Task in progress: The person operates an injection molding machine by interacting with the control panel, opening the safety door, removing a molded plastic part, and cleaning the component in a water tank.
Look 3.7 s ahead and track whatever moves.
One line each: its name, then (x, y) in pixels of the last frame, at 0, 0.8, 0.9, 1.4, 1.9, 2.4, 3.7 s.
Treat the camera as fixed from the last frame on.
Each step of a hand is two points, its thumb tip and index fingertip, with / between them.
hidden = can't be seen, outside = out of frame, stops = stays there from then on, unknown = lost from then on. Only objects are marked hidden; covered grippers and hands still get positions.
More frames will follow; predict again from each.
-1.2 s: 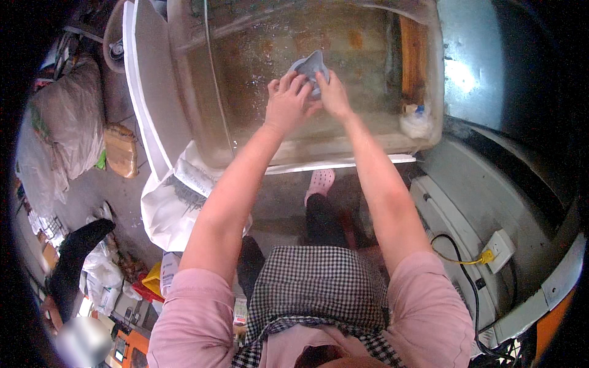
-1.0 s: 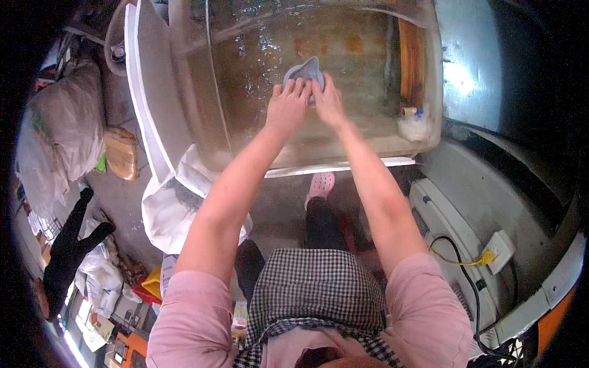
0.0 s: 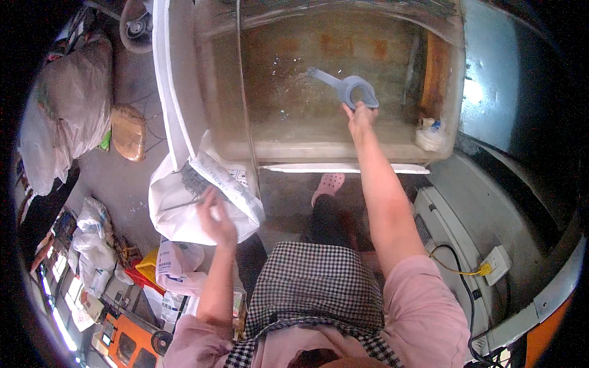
left hand: (222, 198)/(216, 190) (224, 192)/(221, 182) (222, 194)/(219, 183) (279, 153)/(276, 144) (305, 76)/(327, 73) (327, 58)/(326, 64) (391, 159)/(436, 85)
right hand: (357, 102)/(367, 100) (326, 27)/(335, 23) (323, 45)/(332, 34) (366, 94)/(370, 87) (340, 66)/(323, 58) (313, 75)/(308, 66) (459, 98)/(473, 86)

